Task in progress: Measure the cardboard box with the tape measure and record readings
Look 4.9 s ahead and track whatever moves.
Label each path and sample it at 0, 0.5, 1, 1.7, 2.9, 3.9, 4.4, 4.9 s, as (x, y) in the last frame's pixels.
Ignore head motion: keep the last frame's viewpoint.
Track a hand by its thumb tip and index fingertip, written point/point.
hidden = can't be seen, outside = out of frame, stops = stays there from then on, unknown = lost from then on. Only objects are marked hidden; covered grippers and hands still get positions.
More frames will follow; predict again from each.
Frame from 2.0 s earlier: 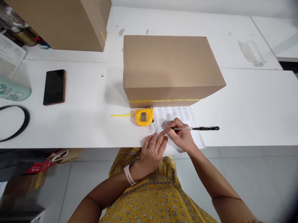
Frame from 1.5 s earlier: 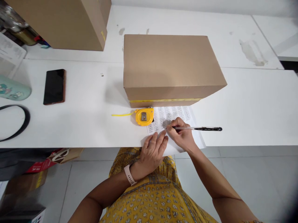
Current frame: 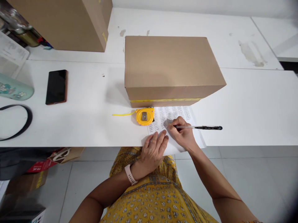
yellow tape measure: (145, 116) (145, 116) (145, 116) (145, 116) (145, 116) (176, 139) (191, 108) (85, 58)
black and clear pen: (196, 128) (195, 127) (196, 127) (199, 126) (213, 125) (208, 125) stops
left hand: (166, 150)/(166, 136) (165, 150)/(167, 136) (164, 149)/(167, 137) (165, 149)/(167, 137) (167, 154)/(168, 138) (182, 145)/(174, 123) (208, 117)/(183, 88) (87, 38)/(92, 52)
right hand: (169, 125)/(175, 128) (169, 126)/(175, 129) (169, 126)/(175, 128) (170, 125)/(176, 128) (216, 116)/(210, 111) (231, 123)/(211, 118) (267, 92)/(235, 101) (216, 57)/(215, 67)

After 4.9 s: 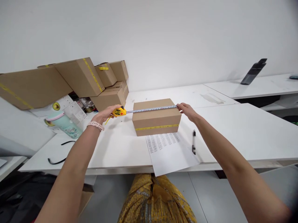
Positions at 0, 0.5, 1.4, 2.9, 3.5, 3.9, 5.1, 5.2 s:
yellow tape measure: (120, 112) (124, 112) (130, 121) (131, 140) (129, 117) (159, 144) (168, 150) (168, 151)
cardboard box with yellow tape stripe: (156, 116) (156, 116) (156, 116) (156, 116) (154, 109) stops
left hand: (123, 107)/(122, 110) (126, 107)/(127, 110) (134, 120)/(133, 120) (135, 137)/(132, 133) (132, 113)/(131, 111) (163, 141)/(162, 139) (175, 150)/(168, 148) (175, 151)/(168, 148)
right hand: (175, 105)/(178, 109) (170, 106)/(174, 109) (176, 93)/(176, 95) (181, 102)/(177, 104) (165, 92)/(163, 95) (164, 92)/(161, 95) (163, 94)/(155, 94) (163, 95)/(155, 94)

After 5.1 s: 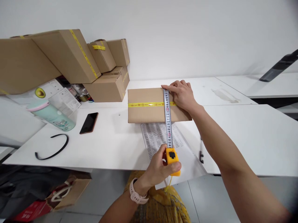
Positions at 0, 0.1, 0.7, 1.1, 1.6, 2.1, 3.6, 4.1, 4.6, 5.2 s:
yellow tape measure: (172, 161) (172, 161) (165, 181) (164, 183) (164, 195) (152, 160) (143, 147) stops
cardboard box with yellow tape stripe: (158, 105) (158, 105) (157, 119) (162, 113) stops
black and clear pen: (202, 151) (202, 151) (202, 151) (202, 151) (202, 151) (202, 151) (190, 153) stops
left hand: (183, 164)/(173, 157) (182, 165)/(173, 157) (174, 202)/(168, 174) (173, 206)/(168, 180) (170, 220)/(164, 169) (153, 167)/(154, 148) (168, 177)/(170, 165) stops
right hand: (172, 88)/(161, 87) (172, 88)/(161, 87) (165, 115)/(171, 101) (187, 119)/(181, 113) (225, 151)/(218, 151) (199, 142)/(205, 144) (166, 148)/(171, 152) (167, 151)/(172, 155) stops

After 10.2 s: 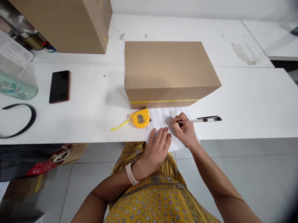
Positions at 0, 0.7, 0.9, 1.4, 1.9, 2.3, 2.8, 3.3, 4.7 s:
yellow tape measure: (141, 118) (141, 118) (141, 118) (150, 127) (134, 102) (91, 58) (101, 56) (100, 55) (207, 146)
black and clear pen: (196, 120) (215, 121) stops
left hand: (166, 146)/(169, 135) (166, 149)/(170, 135) (168, 145)/(171, 135) (155, 132)/(149, 117) (135, 103)/(130, 82) (82, 35)/(92, 49) (95, 37)/(104, 51) (96, 38)/(106, 53) (235, 143)/(201, 129)
right hand: (170, 121)/(176, 124) (215, 110)/(209, 102) (219, 110)/(215, 99) (225, 109)/(217, 104) (257, 73)/(224, 99) (207, 50)/(208, 62) (199, 51)/(193, 64) (197, 52)/(192, 65) (163, 38)/(180, 43)

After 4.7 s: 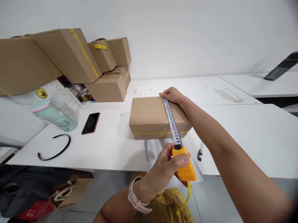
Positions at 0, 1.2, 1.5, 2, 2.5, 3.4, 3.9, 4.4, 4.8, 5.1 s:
yellow tape measure: (183, 163) (139, 126) (166, 147) (165, 152) (166, 152) (166, 151) (166, 153) (160, 199) outside (165, 205)
cardboard box with yellow tape stripe: (159, 118) (161, 105) (158, 101) (158, 100) (157, 100) (157, 99) (157, 101) (155, 116) stops
left hand: (192, 156)/(184, 153) (146, 126)/(140, 118) (174, 150)/(166, 141) (173, 152)/(167, 144) (173, 155)/(167, 146) (172, 156)/(168, 147) (173, 157)/(167, 148) (166, 217)/(164, 184) outside/(175, 210) outside/(163, 175)
right hand: (159, 95)/(169, 98) (176, 83)/(176, 88) (171, 81)/(170, 86) (169, 83)/(160, 81) (169, 82)/(160, 82) (169, 83)/(160, 82) (169, 84)/(160, 82) (171, 119)/(162, 114) (236, 147)/(232, 152) (180, 186)/(184, 196)

